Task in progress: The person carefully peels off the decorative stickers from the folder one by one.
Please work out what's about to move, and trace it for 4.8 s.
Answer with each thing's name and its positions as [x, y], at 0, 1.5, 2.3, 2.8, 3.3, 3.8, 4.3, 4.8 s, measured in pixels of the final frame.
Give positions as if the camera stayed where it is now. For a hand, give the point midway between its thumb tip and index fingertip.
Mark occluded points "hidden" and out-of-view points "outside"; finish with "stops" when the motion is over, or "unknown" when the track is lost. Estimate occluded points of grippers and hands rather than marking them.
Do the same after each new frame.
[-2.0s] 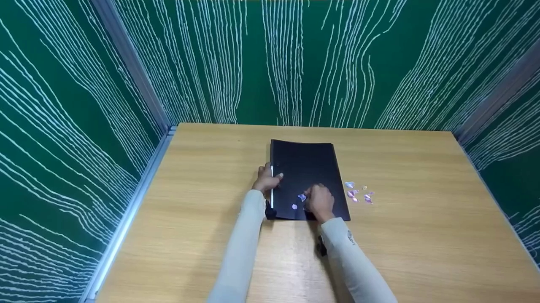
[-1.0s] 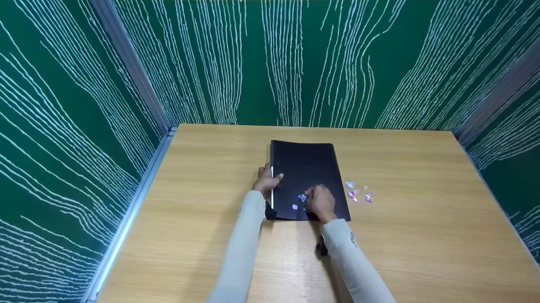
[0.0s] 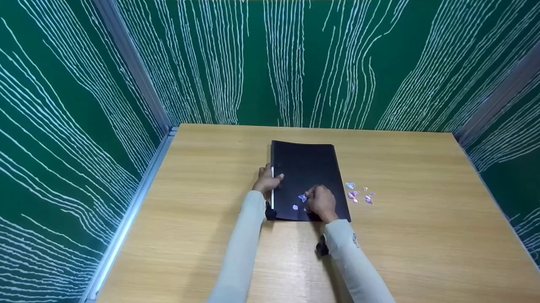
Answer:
purple butterfly sticker: [303, 198] [303, 197] [303, 198] [303, 197] [304, 197] [312, 194] [331, 187] [353, 181]
right hand: [319, 194] [320, 195] [319, 195] [320, 196] [320, 196] [329, 192] [349, 185] [368, 183]

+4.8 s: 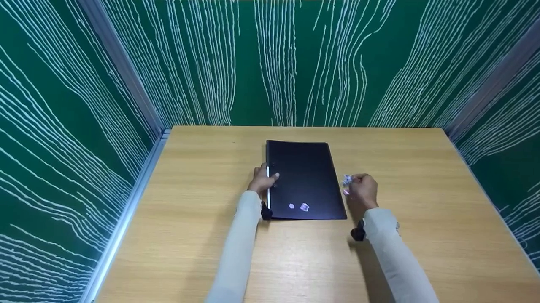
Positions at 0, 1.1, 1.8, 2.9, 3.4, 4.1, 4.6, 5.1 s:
right hand: [362, 179] [368, 180] [364, 178] [324, 195] [318, 200] stops

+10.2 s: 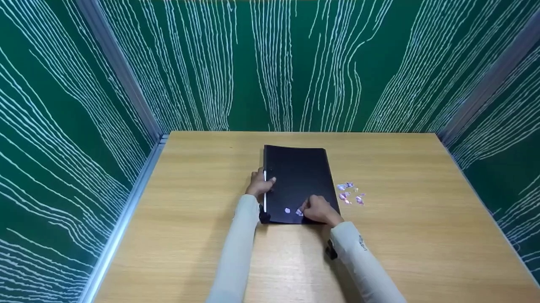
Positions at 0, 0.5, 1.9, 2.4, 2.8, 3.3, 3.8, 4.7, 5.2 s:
pink and purple patterned sticker: [300, 212] [299, 212] [299, 212] [300, 212] [302, 210] [319, 207] [342, 205] [356, 208] [356, 207]
right hand: [317, 211] [318, 210] [317, 209] [318, 209] [321, 208] [336, 207] [360, 206] [372, 212] [371, 212]

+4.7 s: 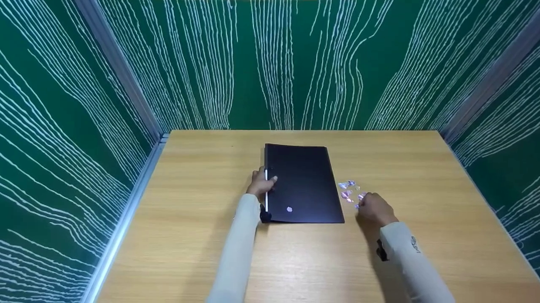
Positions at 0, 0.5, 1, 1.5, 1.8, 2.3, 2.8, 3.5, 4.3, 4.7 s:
right hand: [374, 211] [373, 210] [374, 210] [370, 198] [355, 194] [340, 196] [335, 196] [323, 199] [311, 204] [304, 205]

